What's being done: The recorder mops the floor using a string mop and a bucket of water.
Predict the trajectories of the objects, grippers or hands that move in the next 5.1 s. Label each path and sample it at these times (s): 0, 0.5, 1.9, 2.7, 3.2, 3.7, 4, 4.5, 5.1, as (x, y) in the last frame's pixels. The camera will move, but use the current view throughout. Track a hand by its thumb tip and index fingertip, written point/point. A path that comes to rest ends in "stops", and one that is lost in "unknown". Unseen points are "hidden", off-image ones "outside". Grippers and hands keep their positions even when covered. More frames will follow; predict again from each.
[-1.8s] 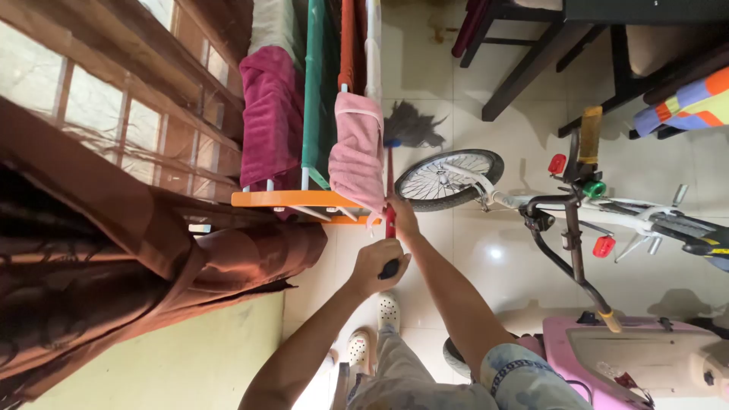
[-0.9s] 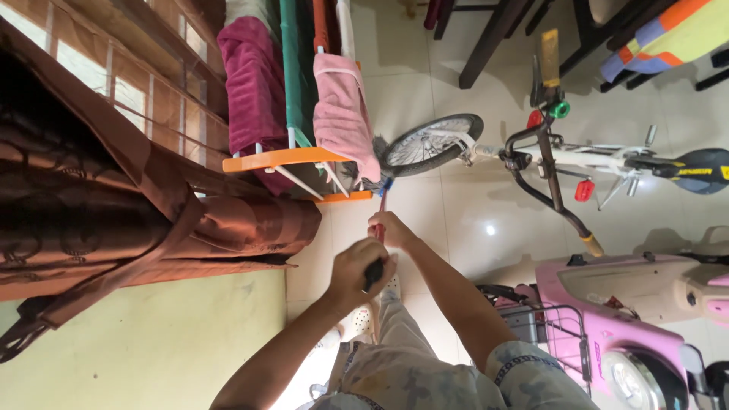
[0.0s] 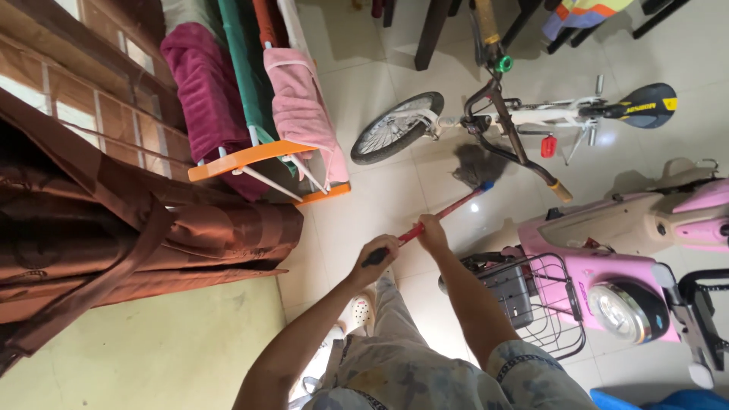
string mop with red handle and grey head: (449, 211) (394, 240) (461, 190) (479, 227) (362, 286) (302, 346) (356, 360) (478, 311) (410, 339)
left hand: (399, 253)/(395, 253) (340, 273)/(326, 281) (462, 282)/(452, 280) (441, 247)/(430, 255) (341, 366)/(330, 375) outside outside outside outside
right hand: (412, 222)/(420, 226) (354, 241)/(361, 247) (438, 219)/(441, 218) (437, 221)/(442, 233) (336, 288)/(343, 294) (300, 355)/(309, 355) (345, 367)/(345, 366) (446, 314)/(446, 314) (392, 335)/(386, 328)

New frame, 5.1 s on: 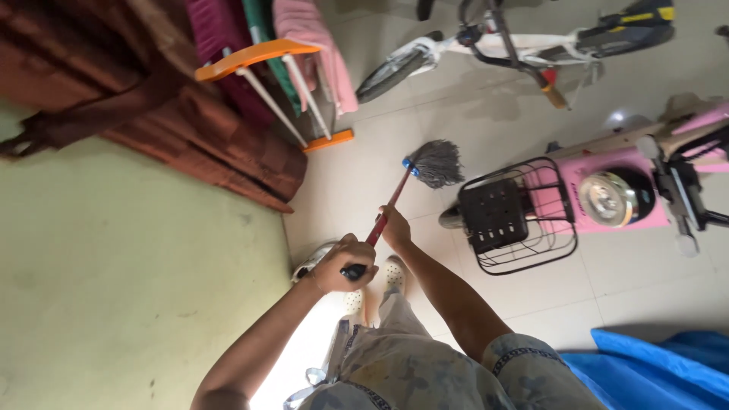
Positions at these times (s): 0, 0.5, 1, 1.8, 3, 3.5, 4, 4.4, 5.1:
string mop with red handle and grey head: (396, 195) (273, 255) (333, 232) (458, 177) (341, 215) (475, 140) (469, 144) (374, 176) (341, 221)
left hand: (374, 272)/(359, 273) (303, 330)/(296, 336) (334, 313)/(324, 323) (428, 231)/(417, 230) (339, 270)/(330, 278) (460, 204)/(453, 201) (431, 158)/(421, 163) (346, 222)/(338, 226) (331, 270)/(323, 278)
right hand: (382, 214)/(378, 211) (284, 275)/(282, 271) (331, 265)/(334, 263) (426, 201)/(433, 187) (336, 244)/(338, 246) (451, 171)/(450, 171) (429, 162)/(438, 153) (350, 199)/(349, 200) (327, 251)/(329, 249)

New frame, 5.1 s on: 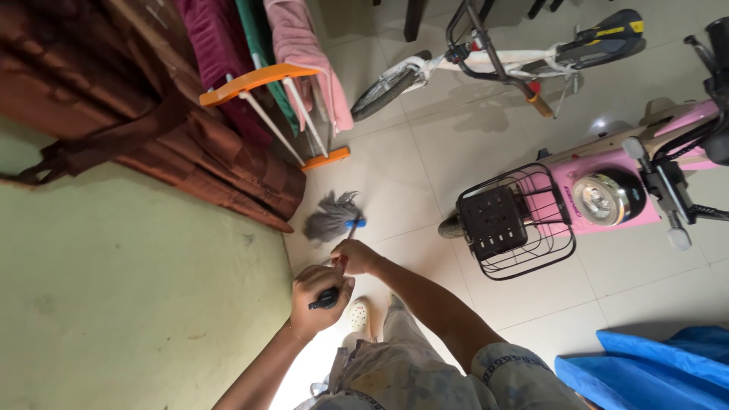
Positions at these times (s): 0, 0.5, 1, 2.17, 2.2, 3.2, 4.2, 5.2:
string mop with red handle and grey head: (351, 233) (446, 151) (479, 150) (347, 202) (354, 197) (554, 103) (406, 121) (231, 196)
left hand: (349, 279)/(341, 288) (448, 207)/(439, 206) (455, 179)/(445, 180) (318, 227)/(311, 235) (324, 224)/(318, 232) (523, 116)/(518, 118) (402, 153)/(396, 158) (242, 237)/(233, 254)
right hand: (336, 265)/(337, 263) (423, 181)/(425, 180) (449, 170)/(450, 164) (323, 236)/(323, 234) (327, 234)/(330, 231) (507, 135)/(517, 121) (381, 159)/(381, 162) (228, 196)/(233, 201)

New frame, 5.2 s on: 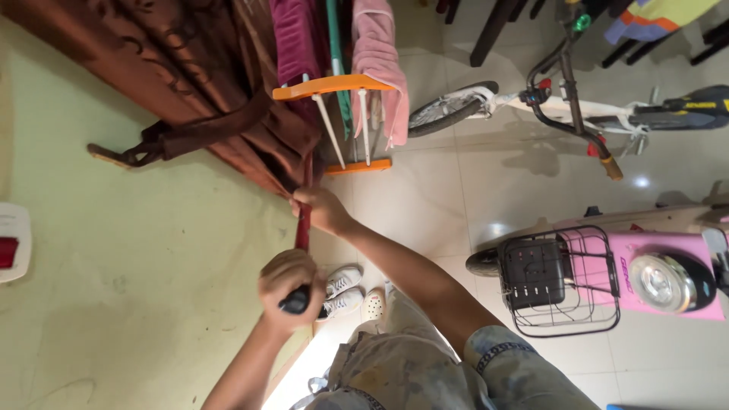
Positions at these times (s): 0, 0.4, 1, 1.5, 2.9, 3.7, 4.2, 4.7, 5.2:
string mop with red handle and grey head: (305, 214) (308, 188) (305, 138) (307, 118) (314, 129) (305, 125) (313, 149) (309, 157) (322, 125)
left hand: (321, 269)/(309, 285) (317, 226)/(312, 233) (312, 159)/(308, 163) (314, 131)/(312, 131) (326, 154)/(317, 158) (323, 155)/(315, 159) (339, 192)/(330, 197) (327, 171)/(314, 175) (334, 101)/(324, 111)
right hand: (293, 205)/(298, 211) (303, 212)/(306, 207) (306, 162)/(304, 161) (329, 155)/(317, 130) (325, 153)/(313, 141) (315, 149)/(307, 139) (318, 177)/(319, 177) (310, 170)/(310, 162) (325, 118)/(319, 129)

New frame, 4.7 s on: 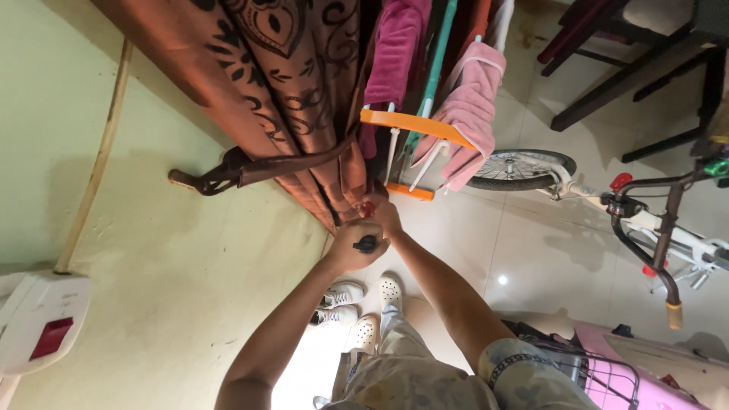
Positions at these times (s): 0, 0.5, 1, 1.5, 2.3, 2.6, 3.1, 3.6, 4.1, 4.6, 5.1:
string mop with red handle and grey head: (368, 206) (411, 230) (479, 232) (482, 296) (383, 309) (355, 325) (473, 336) (517, 348) (394, 319) (408, 347) (537, 352)
left hand: (385, 244)/(371, 244) (440, 228)/(424, 231) (505, 248)/(493, 243) (519, 348)/(502, 338) (389, 346)/(386, 340) (387, 386)/(381, 384) outside (473, 396)/(462, 395) outside outside outside
right hand: (360, 209)/(363, 200) (414, 215)/(400, 218) (418, 223)/(419, 209) (475, 274)/(481, 268) (358, 301)/(352, 302) (348, 317)/(346, 316) (435, 332)/(440, 338) (478, 328)/(480, 325) (371, 313)/(373, 308) (378, 351)/(381, 354) (493, 351)/(497, 358)

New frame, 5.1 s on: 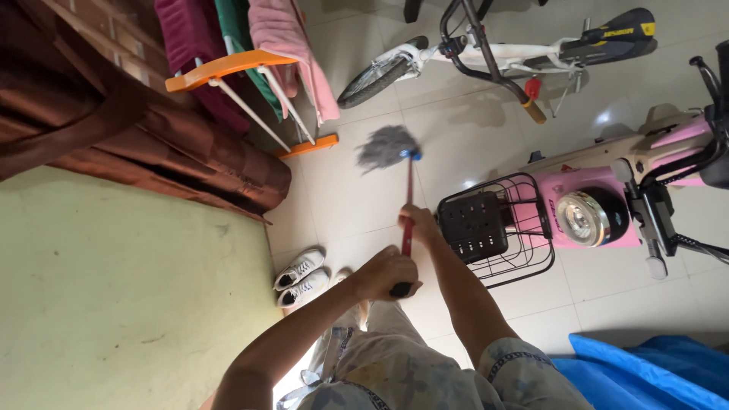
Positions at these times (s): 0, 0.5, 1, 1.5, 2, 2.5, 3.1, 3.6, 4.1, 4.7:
string mop with red handle and grey head: (410, 195) (408, 212) (278, 261) (278, 291) (405, 215) (427, 210) (277, 291) (289, 330) (391, 352) outside
left hand: (417, 288)/(406, 288) (369, 269)/(354, 271) (278, 360)/(269, 366) (290, 375)/(278, 384) (404, 305)/(400, 305) (389, 283)/(377, 284) (273, 400)/(269, 404) outside outside outside
right hand: (394, 221)/(400, 225) (387, 225)/(389, 215) (286, 270)/(284, 269) (294, 301)/(292, 301) (395, 238)/(394, 237) (402, 226)/(404, 224) (286, 295)/(282, 286) (292, 338)/(296, 340) (373, 347)/(375, 346) (446, 377)/(449, 381)

